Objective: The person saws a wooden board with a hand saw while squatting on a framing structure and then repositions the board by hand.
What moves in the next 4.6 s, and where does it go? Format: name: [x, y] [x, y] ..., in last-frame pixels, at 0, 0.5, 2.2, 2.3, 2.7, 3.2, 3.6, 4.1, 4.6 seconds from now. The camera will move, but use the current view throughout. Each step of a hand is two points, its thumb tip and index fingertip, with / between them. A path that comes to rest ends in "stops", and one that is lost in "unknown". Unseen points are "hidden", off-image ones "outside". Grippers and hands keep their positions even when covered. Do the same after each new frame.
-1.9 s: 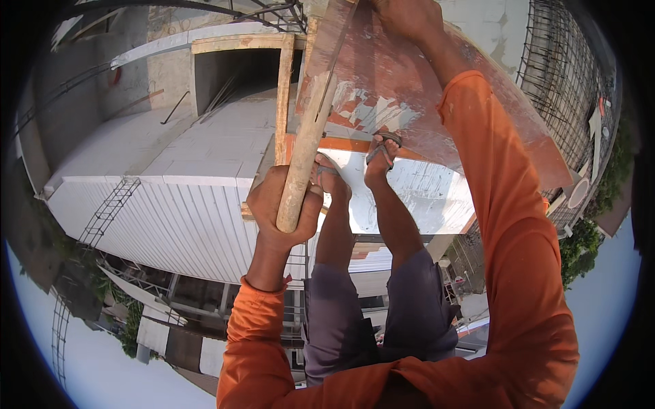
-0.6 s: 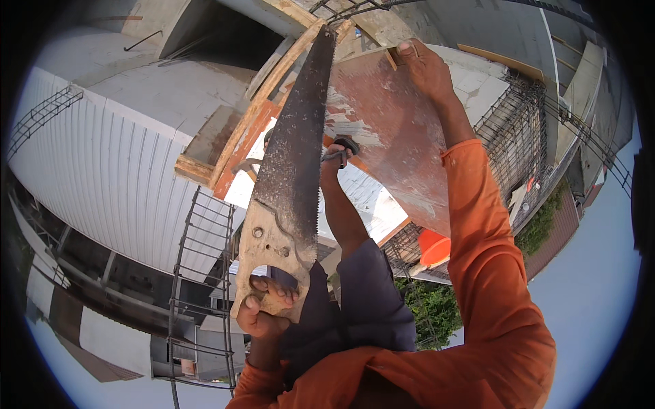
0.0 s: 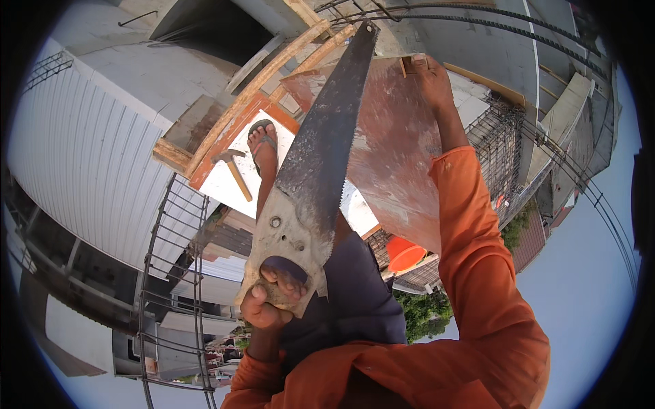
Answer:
hand saw with wooden handle: [312, 174] [331, 178] [374, 130] [378, 135] [399, 110] [433, 71] [427, 98] [425, 65] [421, 62]
reddish-brown plywood board: [389, 143] [385, 147] [407, 136] [411, 135] [418, 132] [436, 129] [441, 126] [435, 127] [431, 128]
left hand: [254, 289]/[272, 277] [287, 274]/[295, 264] [334, 217]/[330, 204] [341, 225]/[338, 210] [369, 188]/[365, 178] [429, 112]/[429, 111] [415, 153]/[414, 154] [415, 108]/[416, 112] [408, 99]/[410, 97]
right hand: [412, 56]/[414, 59] [401, 56]/[415, 57] [455, 48]/[461, 55] [456, 48]/[462, 54] [459, 45]/[465, 51] [458, 47]/[464, 53] [462, 48]/[469, 54] [459, 48]/[465, 55] [455, 50]/[462, 56]

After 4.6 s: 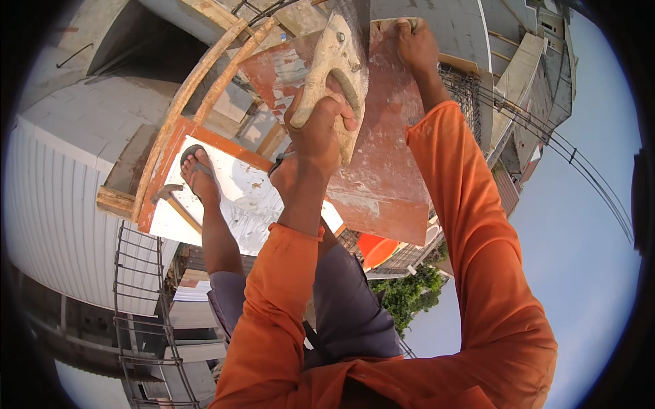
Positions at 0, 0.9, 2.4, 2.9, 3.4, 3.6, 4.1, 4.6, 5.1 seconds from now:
hand saw with wooden handle: [343, 41] [350, 53] [359, 96] [379, 44] [354, 25] [356, 16] [369, 52] [364, 90] [382, 83]
reddish-brown plywood board: [379, 128] [378, 135] [392, 122] [389, 110] [364, 125] [368, 119] [383, 122] [387, 116] [397, 107]
left hand: [332, 102]/[336, 98] [341, 121]/[345, 118] [315, 188]/[323, 175] [331, 106]/[343, 103] [305, 86]/[315, 91] [318, 72]/[325, 80] [328, 114]/[337, 113] [326, 149]/[331, 142] [343, 139]/[356, 129]
right hand: [397, 19]/[407, 26] [393, 23]/[407, 27] [404, 24]/[419, 21] [404, 16]/[417, 14] [387, 26]/[399, 23] [389, 27]/[401, 24] [398, 28]/[407, 26] [403, 27]/[410, 26] [411, 20]/[418, 19]

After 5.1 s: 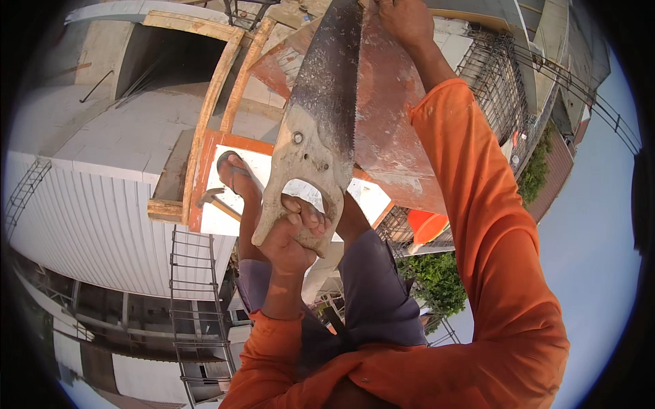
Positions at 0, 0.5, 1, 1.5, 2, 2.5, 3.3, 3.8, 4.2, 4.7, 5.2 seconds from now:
hand saw with wooden handle: [320, 115] [311, 119] [305, 97] [291, 67] [265, 66] [247, 38] [220, 141] [221, 183] [191, 251] [199, 245] [267, 261]
reddish-brown plywood board: [382, 107] [379, 120] [379, 111] [372, 111] [353, 135] [347, 116] [363, 128] [361, 112] [361, 113] [356, 111] [383, 116]
left hand: [288, 192]/[297, 180] [269, 202]/[280, 191] [273, 177]/[280, 169] [263, 147]/[273, 145] [233, 119]/[246, 120] [209, 71]/[217, 78] [173, 188]/[182, 188] [169, 301]/[176, 288] [185, 346]/[184, 334] [196, 337]/[194, 325] [252, 393]/[237, 371]
right hand: [370, 1]/outside [367, 12]/[377, 8] [363, 5]/[374, 1] [359, 2]/outside [346, 17]/[357, 12] [346, 11]/[358, 5] [366, 20]/[379, 15] [367, 2]/outside outside outside [388, 3]/outside

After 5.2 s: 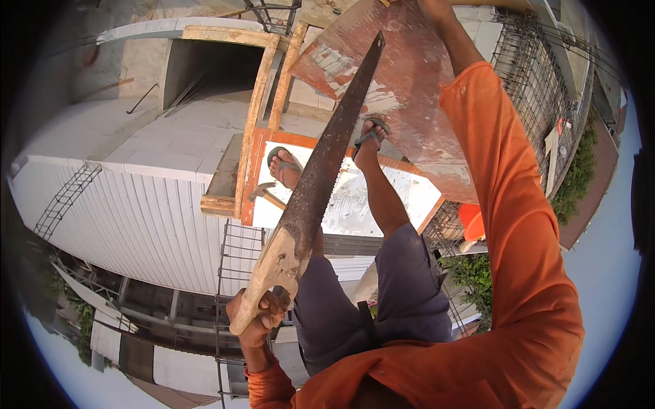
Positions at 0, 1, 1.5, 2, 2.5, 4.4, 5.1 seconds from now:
hand saw with wooden handle: [307, 199] [316, 169] [335, 158] [402, 68] [405, 75] [353, 179] [353, 179]
reddish-brown plywood board: [414, 90] [441, 90] [452, 87] [458, 93] [483, 98] hidden [423, 74]
left hand: [270, 322]/[264, 302] [318, 295]/[312, 277] [337, 291]/[332, 275] [439, 162]/[441, 142] [403, 221]/[397, 204] [278, 193]/[275, 194] [322, 21]/[317, 17]
right hand: outside outside [427, 9]/[430, 5] [436, 18]/[438, 14] [456, 13]/[458, 9] unknown

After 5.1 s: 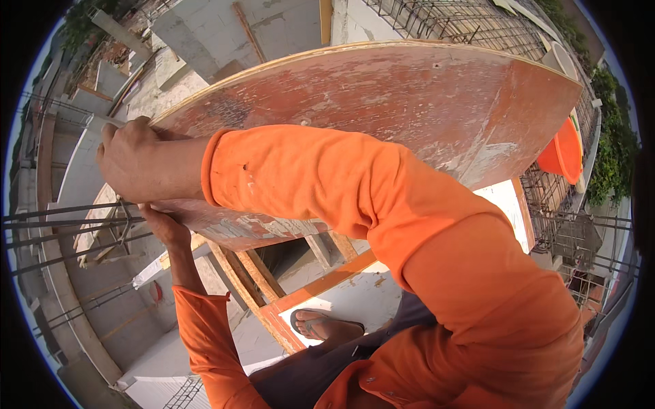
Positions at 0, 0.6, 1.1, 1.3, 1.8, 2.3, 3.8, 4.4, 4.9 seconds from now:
reddish-brown plywood board: [379, 118] [273, 199] [285, 190] [305, 187] [330, 205] [351, 193] [281, 239] [255, 227] [255, 216]
left hand: [142, 202]/[152, 180] [147, 225]/[158, 211] [179, 232]/[194, 220] [180, 233]/[190, 221] [188, 228]/[201, 220] [196, 222]/[203, 210] [187, 263]/[201, 250] [177, 264]/[193, 253] [187, 270]/[181, 256]
right hand: [133, 178]/[121, 157] [495, 57]/[493, 44] [491, 62]/[495, 67] [486, 43]/[487, 44] [491, 56]/[495, 57] [464, 92]/[476, 87] [462, 126]/[472, 136] [457, 112]/[462, 111] [452, 122]/[459, 108]

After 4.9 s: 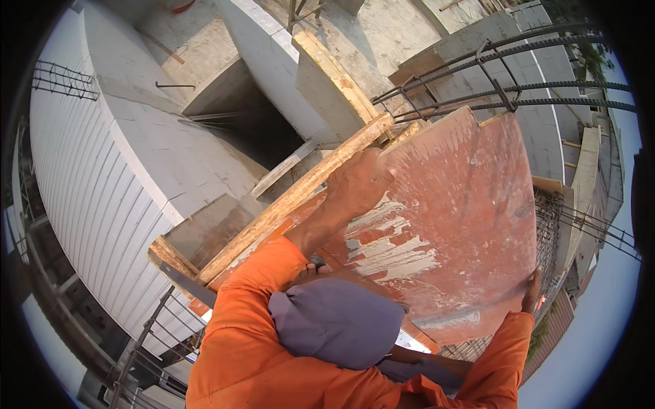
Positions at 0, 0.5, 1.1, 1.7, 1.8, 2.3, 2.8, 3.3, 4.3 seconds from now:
reddish-brown plywood board: [445, 220] [452, 209] [455, 244] [466, 222] [469, 221] [460, 221] [445, 211] [437, 223] [450, 212]
left hand: [395, 174]/[373, 147] [405, 170]/[373, 175] [405, 208]/[375, 208] [409, 179]/[385, 189] [417, 175]/[392, 185] [409, 170]/[380, 187] [372, 172]/[369, 182] [365, 183]/[363, 191] [364, 178]/[348, 188]
right hand: [540, 268]/[531, 267] [539, 248]/[532, 248] [534, 263]/[527, 263] [538, 244]/[532, 250] [542, 249]/[536, 255] [547, 256]/[537, 260] [543, 240]/[538, 243] [540, 249]/[534, 253] [539, 246]/[532, 248]

